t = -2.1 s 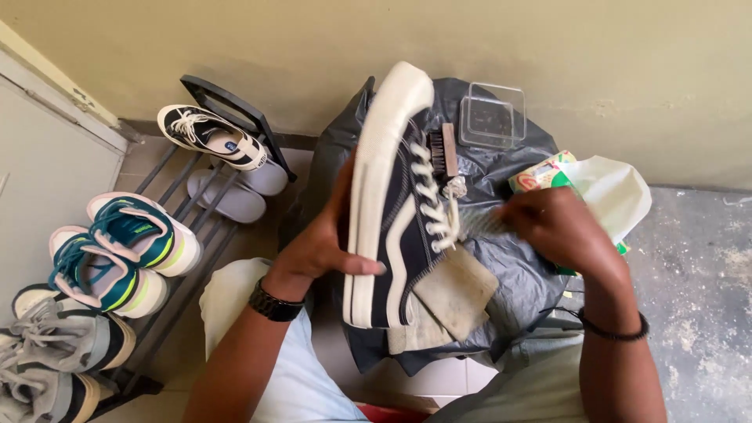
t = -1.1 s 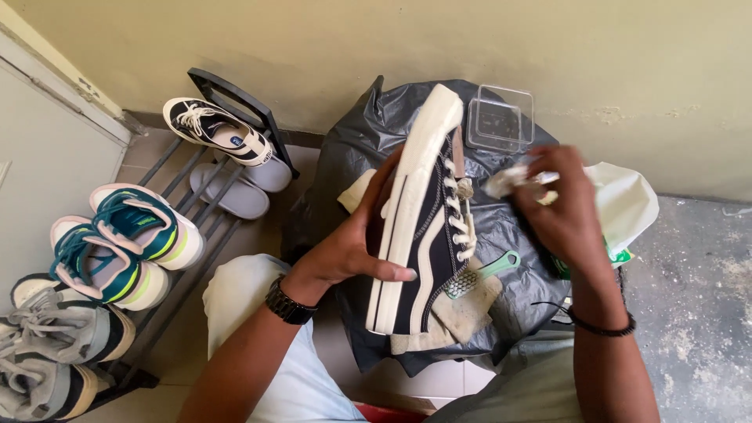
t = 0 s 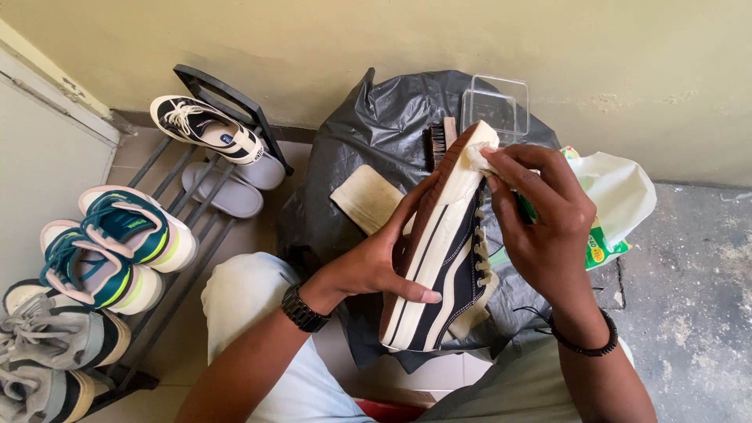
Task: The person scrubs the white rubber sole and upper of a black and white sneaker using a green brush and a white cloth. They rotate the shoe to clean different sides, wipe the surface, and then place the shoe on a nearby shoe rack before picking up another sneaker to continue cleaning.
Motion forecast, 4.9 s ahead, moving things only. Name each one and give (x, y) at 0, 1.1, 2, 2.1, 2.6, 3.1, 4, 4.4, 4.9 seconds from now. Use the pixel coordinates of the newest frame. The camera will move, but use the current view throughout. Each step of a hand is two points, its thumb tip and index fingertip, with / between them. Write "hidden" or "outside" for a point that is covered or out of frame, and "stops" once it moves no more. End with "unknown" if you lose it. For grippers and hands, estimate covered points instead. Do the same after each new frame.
black and white sneaker: (442, 241) (438, 235) (430, 232) (427, 230) (425, 223) (441, 236) (427, 230) stops
crumpled white tissue: (479, 157) (459, 187) (434, 210) (428, 216) (441, 223) (504, 162) (445, 210) (421, 244) (488, 224)
left hand: (435, 298)/(435, 177) (431, 294)/(431, 172) (428, 286)/(425, 167) (428, 284)/(424, 164) (425, 281)/(415, 158) (429, 299)/(434, 173) (427, 285)/(423, 165) (422, 277)/(413, 157) (421, 281)/(414, 154)
right hand: (498, 173)/(488, 151) (473, 198)/(463, 183) (446, 233)/(433, 213) (443, 241)/(426, 220) (455, 239)/(442, 221) (520, 165)/(507, 160) (450, 240)/(437, 215) (429, 270)/(437, 267) (519, 231)/(481, 233)

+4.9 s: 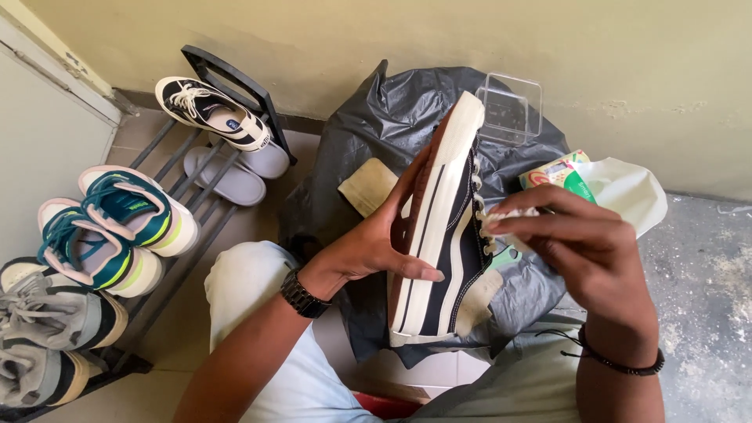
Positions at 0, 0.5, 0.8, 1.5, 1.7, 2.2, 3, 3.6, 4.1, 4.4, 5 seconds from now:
black and white sneaker: (439, 221) (439, 212) (436, 207) (435, 202) (432, 200) (428, 199) (427, 197) (403, 179) (402, 181) (451, 212) (499, 251)
crumpled white tissue: (505, 222) (518, 214) (514, 212) (490, 228) (468, 242) (486, 218) (516, 204) (476, 213) hidden hidden hidden
left hand: (435, 275)/(431, 147) (430, 260)/(416, 141) (422, 233)/(409, 136) (399, 203)/(405, 138) (401, 199)/(402, 136) (399, 249)/(399, 134) (390, 232)/(387, 126) (363, 191)/(372, 128) (365, 177)/(370, 126) (392, 178)/(425, 175) (436, 257)/(440, 203)
right hand: (536, 231)/(498, 231) (518, 242)/(522, 196) (522, 237)/(524, 190) (490, 240)/(501, 223) (482, 253)/(474, 226) (489, 231)/(486, 204) (524, 214)/(515, 195) (492, 229)/(485, 191) (445, 274)/(450, 261) (506, 260)/(497, 248) (548, 237)/(528, 250)

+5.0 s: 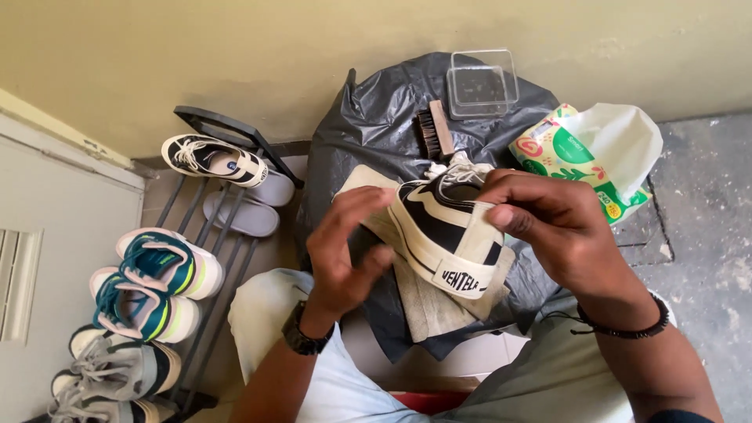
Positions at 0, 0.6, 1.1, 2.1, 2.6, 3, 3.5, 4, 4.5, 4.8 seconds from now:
black and white sneaker: (450, 233) (452, 250) (453, 247) (445, 232) (463, 237) (456, 231) (451, 230) (446, 234) (436, 222) (432, 220)
green scrub brush: (429, 254) (429, 254) (429, 254) (521, 100) (493, 88) (533, 70) (551, 298) (456, 328) (472, 312) (454, 301)
left hand: (385, 252)/(387, 200) (438, 315)/(436, 256) (436, 306)/(446, 252) (427, 290)/(426, 223) (449, 295)/(448, 233) (440, 290)/(439, 226) (439, 284)/(432, 224) (428, 280)/(432, 228) (429, 270)/(416, 218) (427, 269)/(412, 214)
right hand: (489, 209)/(481, 225) (480, 227)/(464, 238) (529, 178)/(518, 180) (547, 124)/(523, 96) (510, 97)/(499, 91) (545, 91)/(539, 69) (575, 272)/(568, 263) (515, 297)/(475, 280) (517, 274)/(497, 271) (510, 261)/(490, 256)

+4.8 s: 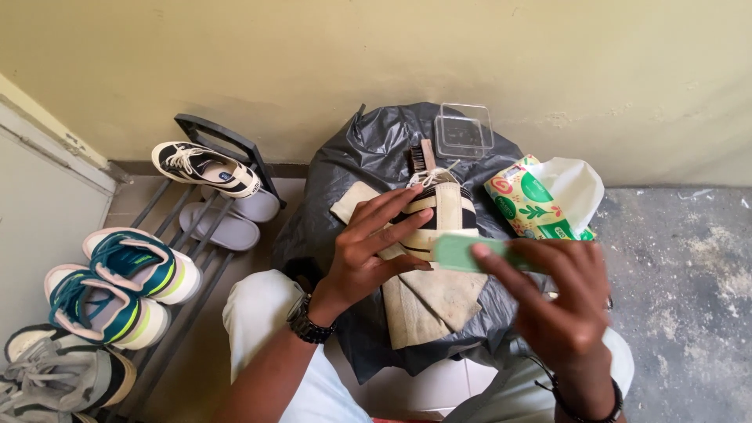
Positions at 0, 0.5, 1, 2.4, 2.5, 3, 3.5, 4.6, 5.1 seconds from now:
black and white sneaker: (439, 221) (446, 224) (436, 219) (427, 209) (430, 208) (416, 202) (424, 202) (434, 207) (415, 203)
green scrub brush: (479, 254) (445, 260) (479, 254) (488, 254) (463, 255) (489, 232) (457, 226) (417, 240) (485, 243)
left hand: (430, 264)/(425, 213) (432, 256)/(433, 216) (427, 262)/(423, 210) (415, 250)/(411, 197) (416, 250)/(412, 196) (406, 242)/(395, 191) (412, 248)/(404, 197) (412, 237)/(418, 206) (407, 245)/(397, 190)
right hand: (500, 258)/(487, 248) (464, 260)/(445, 252) (500, 255)/(480, 250) (511, 252)/(488, 252) (484, 256)/(467, 250) (523, 231)/(489, 227) (487, 229)/(452, 220) (414, 255)/(404, 231) (503, 246)/(482, 241)

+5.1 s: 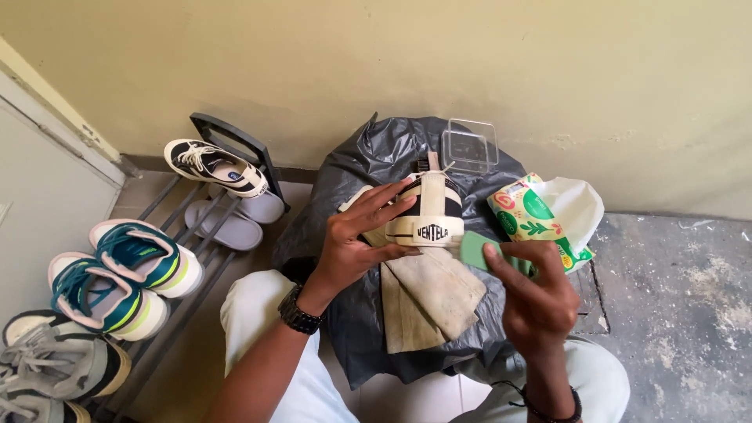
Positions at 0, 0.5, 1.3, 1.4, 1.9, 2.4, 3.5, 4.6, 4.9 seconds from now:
black and white sneaker: (427, 211) (422, 206) (432, 215) (430, 217) (433, 219) (437, 221) (434, 221) (428, 218) (428, 227)
green scrub brush: (493, 255) (430, 243) (458, 282) stops
crumpled white tissue: hidden hidden hidden hidden (488, 193) (479, 243) (448, 248) (401, 242) (460, 232)
left hand: (416, 252)/(410, 199) (405, 242)/(401, 196) (417, 257)/(413, 203) (418, 260)/(414, 206) (421, 260)/(417, 207) (424, 259)/(423, 209) (424, 263)/(422, 212) stops
right hand: (510, 260)/(490, 252) (452, 252)/(427, 234) (440, 209)/(442, 203) (432, 218)/(435, 199) (485, 205)/(489, 182) (479, 262)/(485, 237) (460, 266)/(443, 249) (415, 272)/(409, 262) (486, 249)/(461, 235)

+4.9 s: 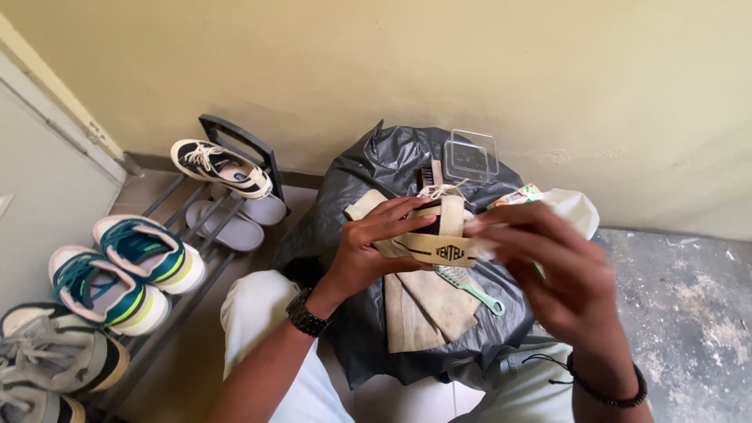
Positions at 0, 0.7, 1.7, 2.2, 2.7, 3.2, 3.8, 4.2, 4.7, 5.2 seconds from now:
black and white sneaker: (439, 230) (442, 229) (442, 225) (438, 222) (442, 223) (443, 232) (445, 234) (449, 261) (455, 311) (435, 312)
crumpled white tissue: (476, 233) (475, 252) (494, 256) (427, 253) (420, 263) (474, 248) (482, 262) (472, 255) (463, 250) (463, 250)
left hand: (429, 266)/(430, 216) (426, 265)/(428, 215) (428, 263)/(428, 211) (421, 256)/(425, 211) (421, 258)/(426, 211) (434, 268)/(434, 218) (431, 270)/(434, 221) (444, 306)/(441, 220) (451, 381)/(440, 290) (442, 357)/(397, 302)
right hand: (500, 249)/(477, 236) (482, 264)/(474, 248) (500, 272)/(493, 255) (422, 283)/(419, 261) (424, 295)/(416, 273) (489, 265)/(475, 244) (488, 277)/(485, 255) (476, 285)/(475, 270) (489, 319)/(474, 296) (466, 351)/(465, 311)

